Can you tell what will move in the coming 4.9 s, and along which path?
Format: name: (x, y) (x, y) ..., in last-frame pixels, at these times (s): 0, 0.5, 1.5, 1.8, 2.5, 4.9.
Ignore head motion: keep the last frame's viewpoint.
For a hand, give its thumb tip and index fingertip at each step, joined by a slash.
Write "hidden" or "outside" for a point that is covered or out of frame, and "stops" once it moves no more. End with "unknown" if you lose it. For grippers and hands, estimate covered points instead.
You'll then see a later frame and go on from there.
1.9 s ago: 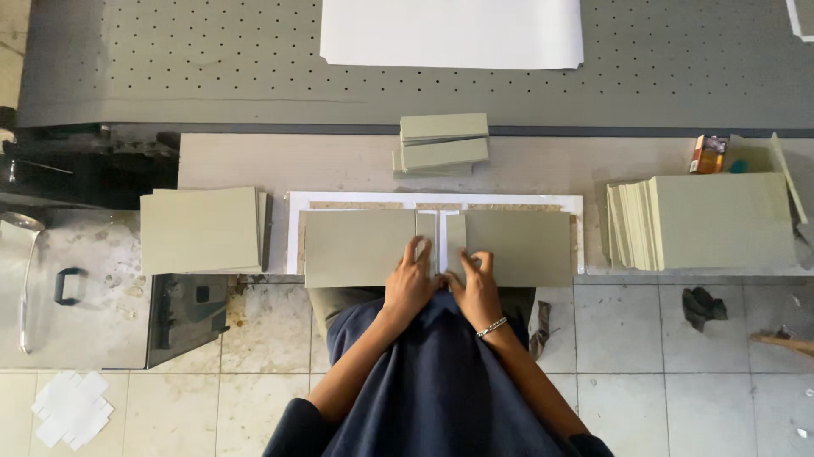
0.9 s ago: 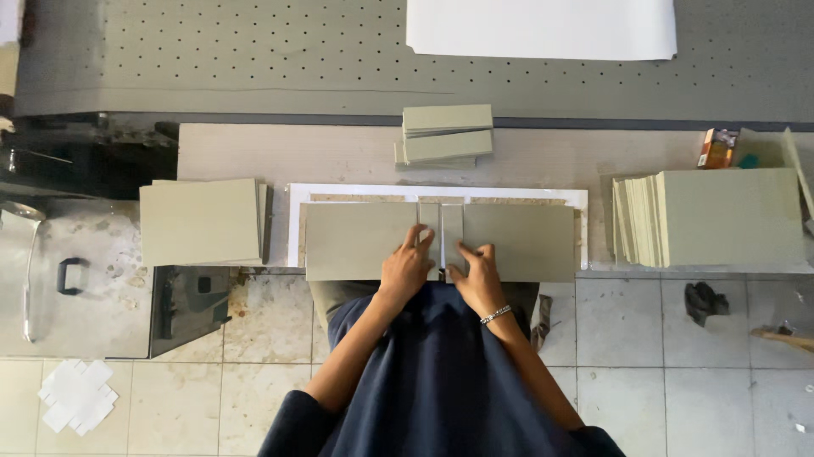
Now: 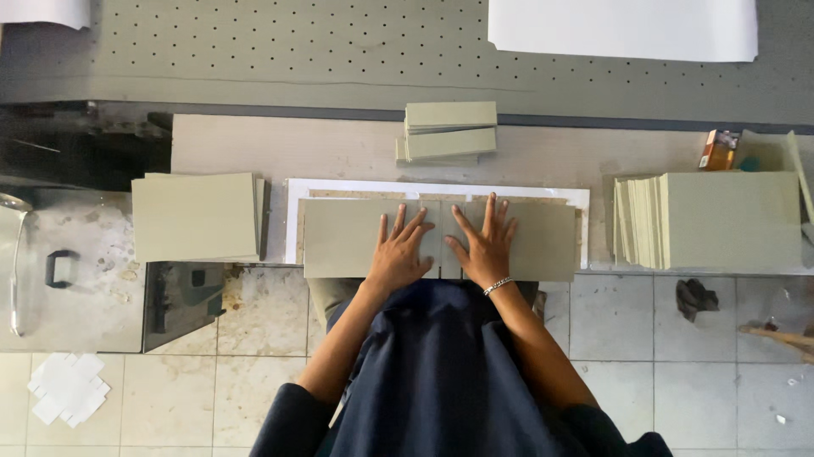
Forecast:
red cover sheet with white back: (43, 13) (43, 13) (43, 13) (43, 13) (43, 13) (432, 181)
left hand: (432, 264)/(433, 227) (415, 248)/(410, 215) (416, 248)/(419, 219) (434, 259)/(435, 222) (430, 258)/(429, 214) (245, 201)/(236, 201)
right hand: (447, 237)/(454, 207) (454, 247)/(474, 209) (471, 243)/(495, 204) (443, 253)/(453, 213) (458, 239)/(478, 199) (670, 58)/(656, 65)

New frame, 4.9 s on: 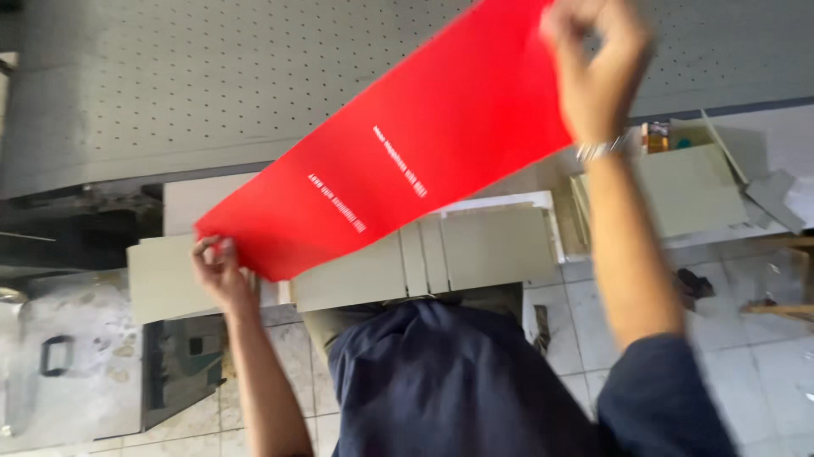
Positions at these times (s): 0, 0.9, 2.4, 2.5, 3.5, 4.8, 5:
red cover sheet with white back: (375, 171) (417, 262) stops
left hand: (228, 243)/(220, 243) (274, 270)/(275, 252) (282, 266)/(283, 246) (284, 266)/(286, 246) (282, 267)/(289, 243) (335, 245)/(307, 223) (334, 248)/(308, 225)
right hand: (549, 53)/(541, 61) (541, 237)/(540, 218) (542, 234)/(543, 218) (542, 235)/(544, 218) (545, 237)/(547, 219) (382, 255)/(389, 221) (394, 248)/(398, 219)

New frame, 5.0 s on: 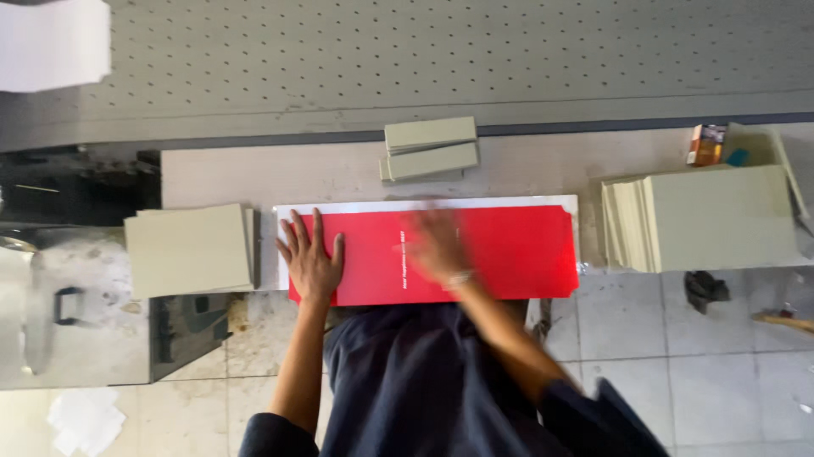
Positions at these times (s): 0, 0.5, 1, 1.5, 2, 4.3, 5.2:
red cover sheet with white back: (431, 254) (431, 254) (431, 254) (431, 254) (433, 223) (697, 27) (697, 27)
large grey cardboard panel: (722, 217) (722, 217) (722, 217) (722, 217) (722, 217) (724, 223) (516, 249)
left hand: (341, 239)/(316, 212) (452, 270)/(453, 241) (345, 242)/(324, 214) (422, 296)/(441, 282) (313, 247)/(317, 239) unknown
right hand: (404, 246)/(411, 216) (520, 217)/(546, 186) (362, 273)/(356, 245) (452, 301)/(442, 268) (560, 244)/(557, 232) (727, 282)/(714, 245) (496, 286)/(480, 273)

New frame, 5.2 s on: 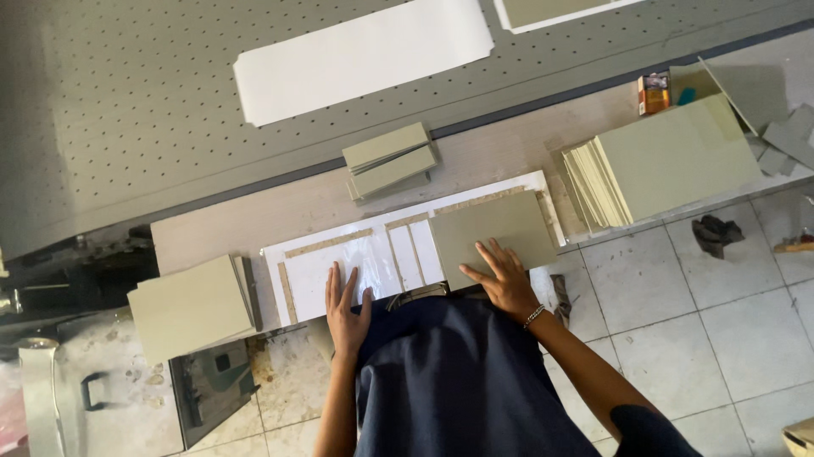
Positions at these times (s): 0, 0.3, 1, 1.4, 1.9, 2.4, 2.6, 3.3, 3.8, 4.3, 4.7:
large grey cardboard panel: (189, 308) (189, 308) (188, 310) (170, 323) (330, 289) (333, 287) (333, 281) stops
narrow grey cardboard strip: (394, 171) (394, 171) (394, 171) (394, 171) (394, 171) (394, 171) (394, 171) (394, 171) (391, 169) (388, 171) (374, 206)
left hand: (367, 289)/(357, 269) (321, 296)/(313, 275) (216, 342)/(199, 312) (193, 346)/(189, 317) (356, 323)/(363, 300) (359, 316)/(368, 296) (359, 312)/(369, 289) (370, 246)/(360, 230) (372, 194)/(375, 176) (361, 202)/(364, 174) (357, 238)/(351, 207)
right hand: (481, 278)/(462, 270) (480, 277)/(458, 266) (487, 274)/(467, 254) (490, 272)/(472, 255) (482, 278)/(459, 261) (478, 279)/(455, 262) (478, 277)/(455, 262) (450, 212)/(440, 191) (401, 155)/(390, 132) (403, 149)/(395, 124) (403, 157)/(394, 132)

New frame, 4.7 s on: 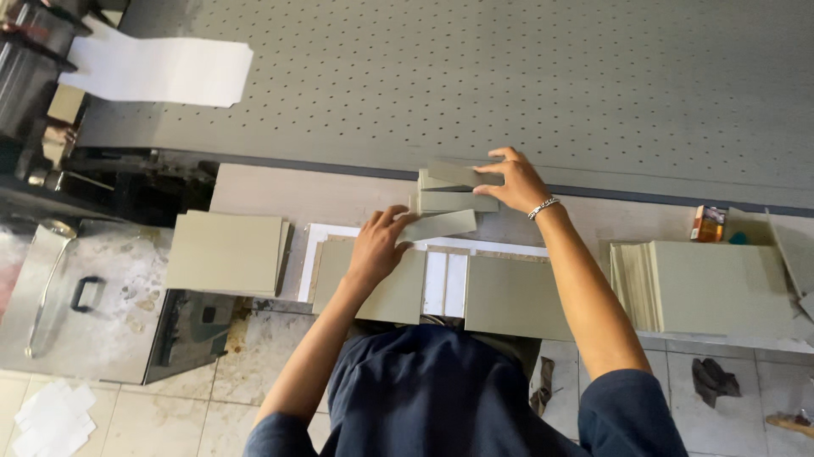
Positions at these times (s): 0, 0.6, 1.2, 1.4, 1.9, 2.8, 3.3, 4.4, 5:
narrow grey cardboard strip: (438, 226) (414, 262) (433, 282) (435, 279) (436, 277) (434, 290) stops
narrow grey cardboard strip: (463, 175) (500, 242) (457, 283) (458, 281) (456, 280) (455, 292) stops
red cover sheet with white back: (155, 70) (155, 70) (155, 70) (155, 70) (155, 70) (155, 70) (155, 70) (319, 23) (525, 158)
left hand: (409, 247)/(416, 219) (406, 298)/(402, 259) (437, 313)/(436, 283) (429, 306)/(437, 280) (431, 305)/(439, 280) (431, 283)/(435, 262) (407, 254)/(388, 221) (367, 241)/(339, 220) (319, 218)/(316, 212)
right hand: (476, 193)/(477, 170) (500, 265)/(515, 241) (450, 306)/(460, 285) (451, 306)/(458, 282) (449, 304)/(455, 281) (468, 284)/(489, 249) (487, 269)/(520, 242) (416, 100)/(404, 98) unknown

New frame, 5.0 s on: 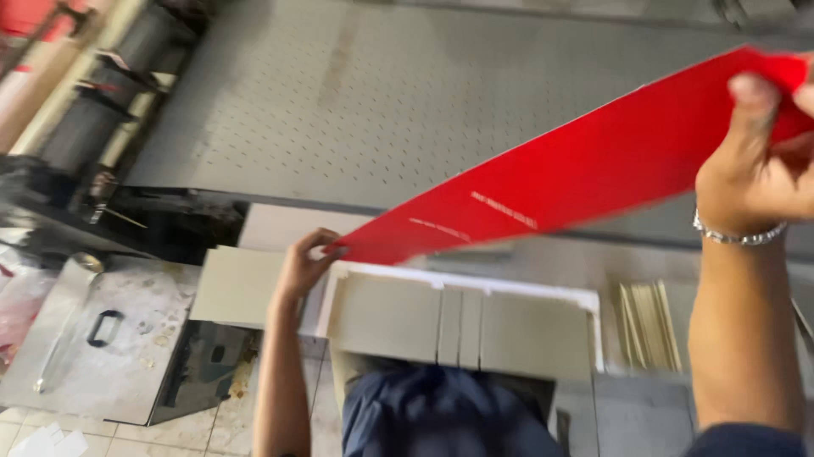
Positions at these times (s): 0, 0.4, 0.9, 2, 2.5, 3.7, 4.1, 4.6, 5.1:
red cover sheet with white back: (534, 190) (472, 303) (472, 326) (460, 325) stops
left hand: (345, 248)/(342, 242) (288, 285)/(292, 277) (333, 286)/(336, 273) (330, 294)/(341, 277) (336, 296)/(346, 281) (365, 288)/(355, 264) (377, 283)/(360, 260) (465, 317)/(463, 286) (382, 287)/(364, 260)

